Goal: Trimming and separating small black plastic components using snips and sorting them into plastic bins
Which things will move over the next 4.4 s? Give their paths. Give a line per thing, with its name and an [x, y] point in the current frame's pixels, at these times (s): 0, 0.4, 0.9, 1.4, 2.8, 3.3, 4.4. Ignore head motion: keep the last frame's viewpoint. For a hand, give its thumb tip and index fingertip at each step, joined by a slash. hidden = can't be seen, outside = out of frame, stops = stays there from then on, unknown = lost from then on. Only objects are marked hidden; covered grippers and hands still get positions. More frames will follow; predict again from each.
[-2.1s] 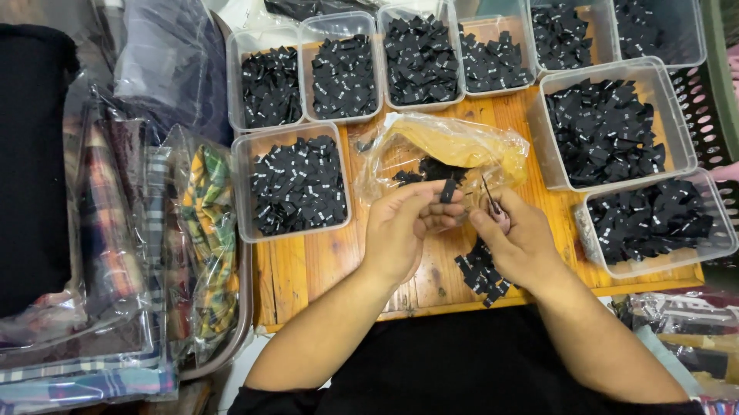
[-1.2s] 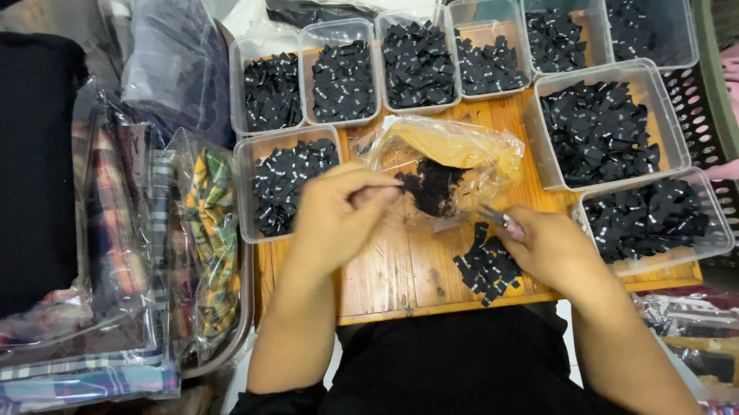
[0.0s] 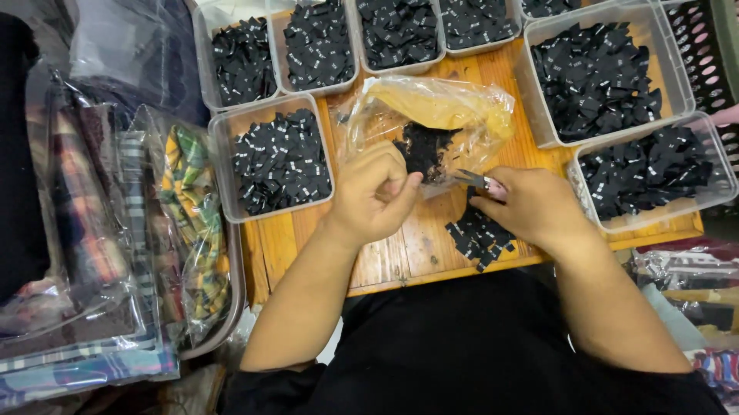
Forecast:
pink-handled thread snips: [485, 183] [498, 181] [499, 181] [500, 172] [476, 162] [451, 170] [448, 172]
small black label: hidden hidden [446, 171] [449, 169] [440, 157] [437, 161] [436, 164]
left hand: [420, 173]/[390, 200] [442, 182]/[429, 189] [453, 182]/[457, 162] [449, 175]/[447, 157] [434, 160]/[438, 150] [438, 162]/[440, 156] [438, 165]/[438, 161]
right hand: [480, 201]/[490, 195] [487, 196]/[483, 188] [452, 169]/[456, 165] [461, 177]/[460, 166] [473, 168]/[456, 170] [451, 174]/[444, 184] [453, 177]/[456, 201]

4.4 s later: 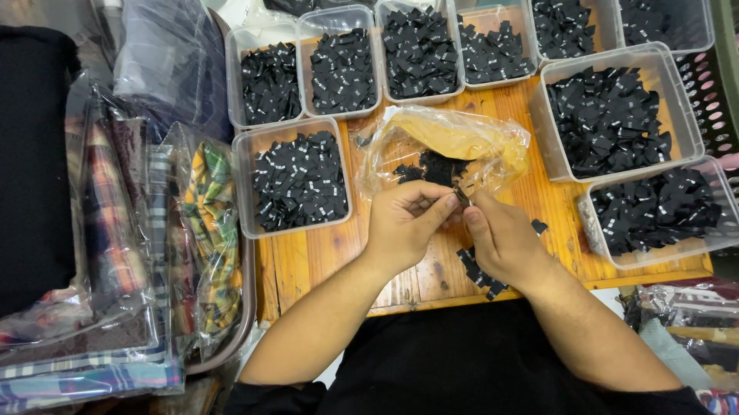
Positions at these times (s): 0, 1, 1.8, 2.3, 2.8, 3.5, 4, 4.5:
pink-handled thread snips: [465, 202] [459, 199] [484, 192] [483, 192] [479, 194] [457, 200] stops
small black label: [456, 195] [452, 195] [446, 183] [426, 177] [442, 186] stops
left hand: [458, 196]/[458, 191] [447, 195]/[451, 194] [440, 189]/[441, 178] [428, 181]/[427, 168] [438, 187]/[435, 180] [437, 191]/[419, 159] [438, 193]/[419, 164] [438, 192]/[418, 165]
right hand: [471, 207]/[472, 230] [467, 197]/[469, 229] [494, 196]/[484, 227] [494, 196]/[480, 223] [486, 195]/[475, 224] [457, 209]/[451, 220] stops

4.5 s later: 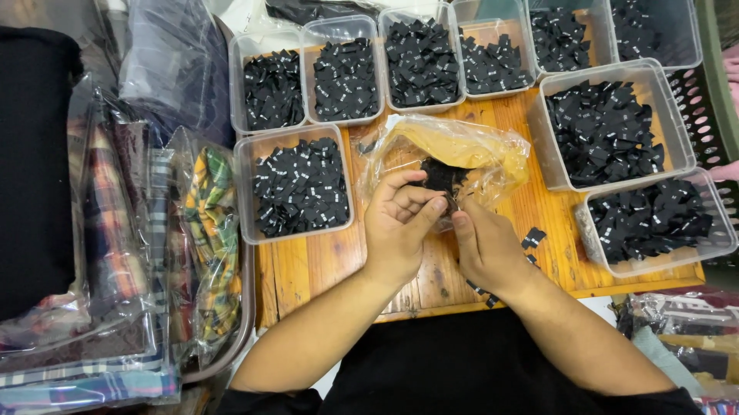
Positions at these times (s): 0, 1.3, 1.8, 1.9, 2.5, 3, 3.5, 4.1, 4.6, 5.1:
pink-handled thread snips: [455, 205] [521, 211] [536, 238] [536, 237] [525, 239] [531, 241] [516, 235] [494, 233] [526, 206] [530, 198]
small black label: [447, 197] [395, 179] [321, 190] [325, 192] [353, 189] [404, 70] hidden hidden hidden hidden
left hand: [442, 199]/[423, 173] [384, 181]/[389, 160] [320, 189]/[323, 183] [322, 191]/[324, 182] [335, 191]/[338, 173] [395, 82]/[411, 69] [430, 116]/[446, 101] [413, 155]/[426, 152] [485, 209]/[488, 185] [472, 202]/[475, 171]
right hand: [458, 212]/[454, 230] [529, 220]/[529, 253] [522, 247]/[534, 257] [523, 246]/[541, 258] [511, 253]/[511, 250] [515, 251]/[512, 241] [511, 244]/[506, 230] [494, 239]/[489, 231] [485, 201]/[489, 190] [498, 204]/[491, 188]

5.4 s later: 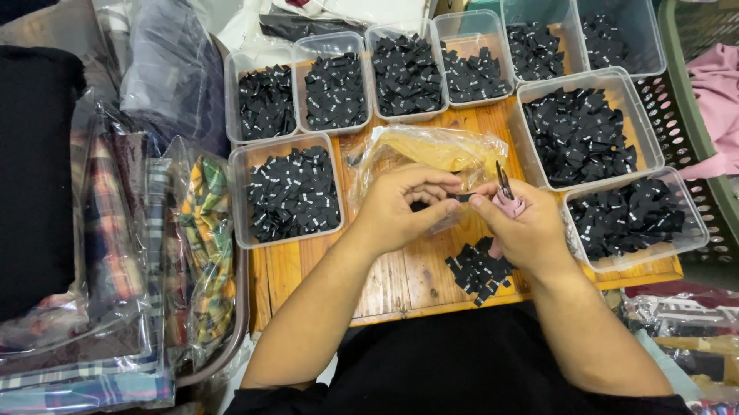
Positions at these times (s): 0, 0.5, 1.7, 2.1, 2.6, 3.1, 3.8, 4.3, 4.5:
pink-handled thread snips: [507, 196] [507, 198] [468, 202] [466, 201] [464, 201] [460, 201] [458, 204] [454, 205] [450, 207]
small black label: [463, 197] [461, 189] [458, 187] [458, 187] [456, 187] [453, 188] [450, 192] [447, 194] [442, 195]
left hand: [457, 205]/[458, 178] [453, 188]/[458, 176] [456, 186]/[457, 180] [456, 186]/[457, 183] [452, 187]/[454, 184] [450, 189]/[452, 185] [448, 192]/[450, 189] [444, 195]/[447, 191] [440, 195]/[443, 193]
right hand: [474, 198]/[474, 192] [488, 197]/[481, 197] [470, 209]/[458, 216] [470, 208]/[458, 218] [469, 207]/[455, 222] [468, 206]/[455, 225] [466, 208]/[456, 231] [463, 211]/[456, 233] [457, 211]/[453, 232]

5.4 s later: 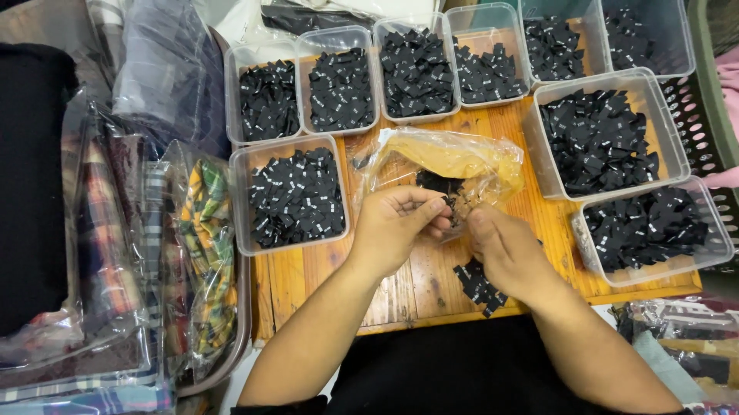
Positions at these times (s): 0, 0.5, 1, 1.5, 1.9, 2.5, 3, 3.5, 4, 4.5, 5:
pink-handled thread snips: [471, 210] [491, 202] [467, 213] [464, 214] [464, 214] [464, 215] [464, 216] [462, 216] [468, 215] [463, 216] [474, 212]
left hand: [440, 201]/[445, 197] [448, 207]/[453, 198] [452, 209]/[454, 205] stops
right hand: [479, 212]/[474, 245] [496, 209]/[479, 223] [473, 221]/[474, 237] [470, 221]/[472, 237] [472, 220]/[473, 238] [470, 223]/[469, 238] [471, 222]/[469, 238] [468, 221]/[465, 238] [476, 221]/[475, 239] [469, 225]/[471, 241] [485, 217]/[480, 241]

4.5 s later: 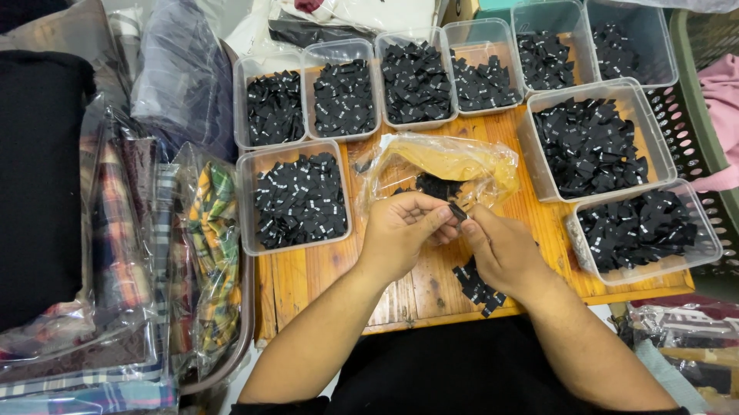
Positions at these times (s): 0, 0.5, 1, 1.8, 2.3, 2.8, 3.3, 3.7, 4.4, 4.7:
pink-handled thread snips: [462, 216] [472, 211] [488, 209] [491, 221] [491, 213] [500, 211] [501, 207] [467, 215] stops
left hand: [450, 208]/[451, 207] [451, 209]/[452, 205] [440, 202]/[442, 186] [438, 204]/[430, 178] [448, 204]/[442, 183] [453, 211]/[458, 199] [448, 205]/[449, 199] [446, 204]/[448, 198] [449, 211]/[452, 209] [448, 211]/[451, 211]
right hand: [467, 223]/[469, 240] [482, 216]/[478, 240] [497, 216]/[481, 234] [455, 221]/[459, 204] [461, 214]/[461, 206] [466, 213]/[467, 204] [480, 209]/[471, 198] [474, 223]/[465, 241] [472, 225]/[470, 243] [472, 225]/[471, 244]

